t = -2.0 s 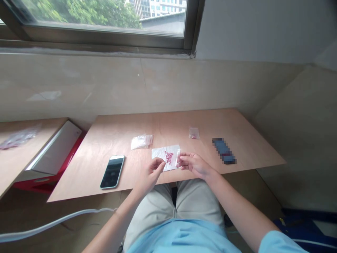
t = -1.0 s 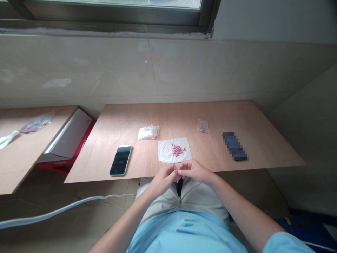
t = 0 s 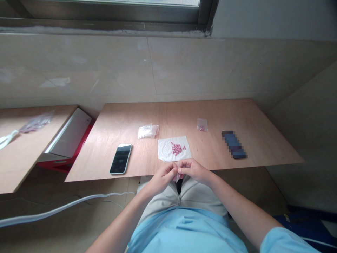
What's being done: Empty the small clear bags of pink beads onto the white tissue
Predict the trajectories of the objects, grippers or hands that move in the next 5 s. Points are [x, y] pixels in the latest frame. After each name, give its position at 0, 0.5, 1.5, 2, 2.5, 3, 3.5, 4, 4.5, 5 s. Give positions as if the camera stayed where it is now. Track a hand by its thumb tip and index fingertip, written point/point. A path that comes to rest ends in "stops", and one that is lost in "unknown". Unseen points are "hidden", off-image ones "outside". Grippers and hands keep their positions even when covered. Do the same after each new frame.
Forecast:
small clear bag of pink beads: [177, 174] [178, 170] [175, 168] [174, 171] [171, 172] [170, 168] [163, 151] [167, 147] [163, 142] [160, 143]
left hand: [179, 168]/[177, 176] [177, 166]/[176, 172] [174, 164]/[177, 161] [174, 163]/[181, 164] [173, 162]/[178, 162] [176, 166]/[177, 160] [168, 154]/[166, 145] [168, 154]/[169, 147] [166, 138]/[168, 138] [159, 132]/[165, 137]
right hand: [177, 172]/[181, 174] [178, 169]/[181, 172] [180, 165]/[182, 166] [179, 165]/[179, 169] [179, 166]/[179, 168] [178, 167]/[177, 165] [173, 158]/[174, 139] [170, 158]/[172, 139] [170, 156]/[173, 138] [172, 154]/[173, 139]

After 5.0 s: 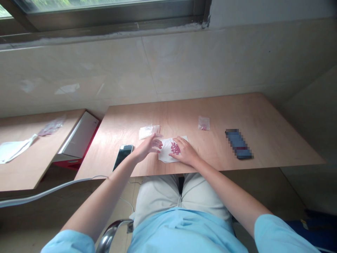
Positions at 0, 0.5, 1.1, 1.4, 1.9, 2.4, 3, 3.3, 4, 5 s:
small clear bag of pink beads: [157, 144] [165, 146] [140, 124] [150, 129] hidden hidden hidden hidden hidden hidden
small clear bag of pink beads: [204, 124] [204, 124] [204, 124] [204, 124] [204, 124] [201, 123] [198, 126] [191, 147] [175, 186] [176, 187]
left hand: [156, 134]/[163, 138] [167, 153]/[167, 146] [147, 124]/[144, 117] [152, 131]/[150, 124] [156, 134]/[153, 125] [154, 134]/[144, 122] [151, 137]/[150, 131] [164, 157]/[166, 156] [174, 185]/[176, 191] [175, 185]/[180, 192]
right hand: [170, 155]/[172, 139] [170, 155]/[172, 140] [170, 156]/[171, 140] [170, 155]/[170, 140] [188, 129]/[186, 125] [202, 119]/[200, 118] [197, 127]/[197, 126] [186, 152]/[188, 145] [175, 191]/[174, 180] [175, 189]/[177, 182]

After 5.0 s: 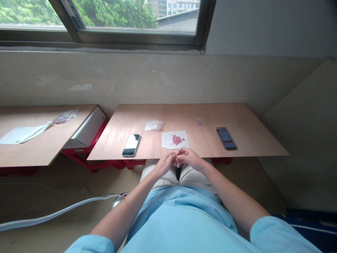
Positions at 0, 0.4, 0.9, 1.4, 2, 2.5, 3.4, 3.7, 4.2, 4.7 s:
small clear bag of pink beads: [177, 160] [178, 161] [177, 161] [178, 162] [177, 161] [177, 157] [174, 158] [177, 159] [175, 160] [178, 153]
left hand: [177, 155]/[180, 161] [181, 159]/[179, 162] [178, 159]/[178, 161] [178, 159]/[178, 162] [176, 159]/[177, 162] [175, 156]/[173, 160] [177, 150]/[183, 157] [181, 157]/[184, 156] [178, 152]/[183, 158] [179, 156]/[179, 149]
right hand: [177, 158]/[178, 156] [178, 160]/[178, 155] [177, 159]/[177, 155] [177, 161]/[178, 157] [179, 158]/[184, 156] [180, 157]/[183, 154] [179, 156]/[177, 157] [180, 164]/[174, 158] [179, 158]/[178, 161] [185, 156]/[178, 154]

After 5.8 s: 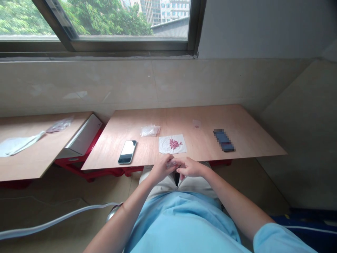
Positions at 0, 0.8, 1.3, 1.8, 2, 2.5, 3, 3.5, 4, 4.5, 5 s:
small clear bag of pink beads: [173, 163] [162, 148] [165, 143] [166, 141] [166, 141] [165, 139] [165, 138] [161, 142] [159, 143] [162, 141] hidden
left hand: [177, 166]/[175, 163] [166, 150]/[164, 145] [166, 146]/[166, 140] [165, 145]/[166, 139] [165, 145]/[167, 138] [167, 142]/[167, 135] [165, 142]/[162, 130] [154, 138]/[155, 142] [151, 137]/[152, 140] [156, 141]/[155, 139] [147, 133]/[150, 132]
right hand: [178, 172]/[168, 165] [185, 145]/[182, 140] [170, 150]/[171, 135] [170, 149]/[172, 135] [171, 149]/[172, 135] [171, 148]/[172, 135] [168, 139]/[168, 142] [164, 143]/[164, 146] [164, 144]/[166, 143] [166, 141]/[170, 140] [181, 131]/[182, 125]

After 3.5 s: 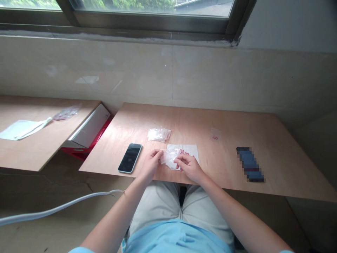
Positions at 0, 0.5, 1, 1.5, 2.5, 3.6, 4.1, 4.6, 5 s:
small clear bag of pink beads: [215, 134] [215, 134] [215, 134] [215, 134] [213, 139] [185, 183] [188, 178] [190, 183] [185, 177]
left hand: [163, 151]/[164, 155] [160, 150]/[161, 152] [166, 156]/[165, 152] [156, 143]/[159, 141] [165, 139]/[166, 137] [186, 184]/[184, 191] [182, 176]/[180, 182] [192, 198]/[192, 172] [186, 181]/[187, 171]
right hand: [176, 161]/[175, 163] [175, 162]/[177, 159] [178, 158]/[183, 155] [198, 145]/[200, 136] [213, 136]/[211, 139] [187, 184]/[188, 185] [189, 179]/[192, 181] [189, 180]/[194, 184] [192, 174]/[196, 179]

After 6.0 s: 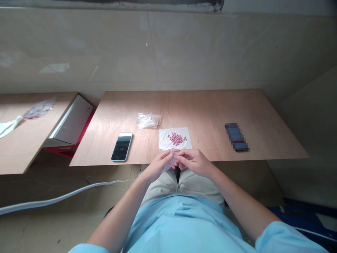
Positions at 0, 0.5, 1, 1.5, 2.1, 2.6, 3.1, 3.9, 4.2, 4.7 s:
small clear bag of pink beads: [173, 157] [165, 153] [164, 140] [165, 137] [156, 134] [164, 138] [164, 138] [159, 134] [156, 137] [162, 140]
left hand: [174, 154]/[181, 155] [169, 150]/[171, 144] [166, 146]/[165, 136] [167, 142]/[168, 133] [153, 122]/[163, 129] [167, 145]/[165, 137] [164, 142]/[165, 136] [166, 136]/[165, 130] [155, 127]/[163, 131] [164, 144]/[164, 136]
right hand: [179, 158]/[177, 163] [184, 150]/[183, 140] [171, 150]/[173, 130] [170, 148]/[173, 129] stops

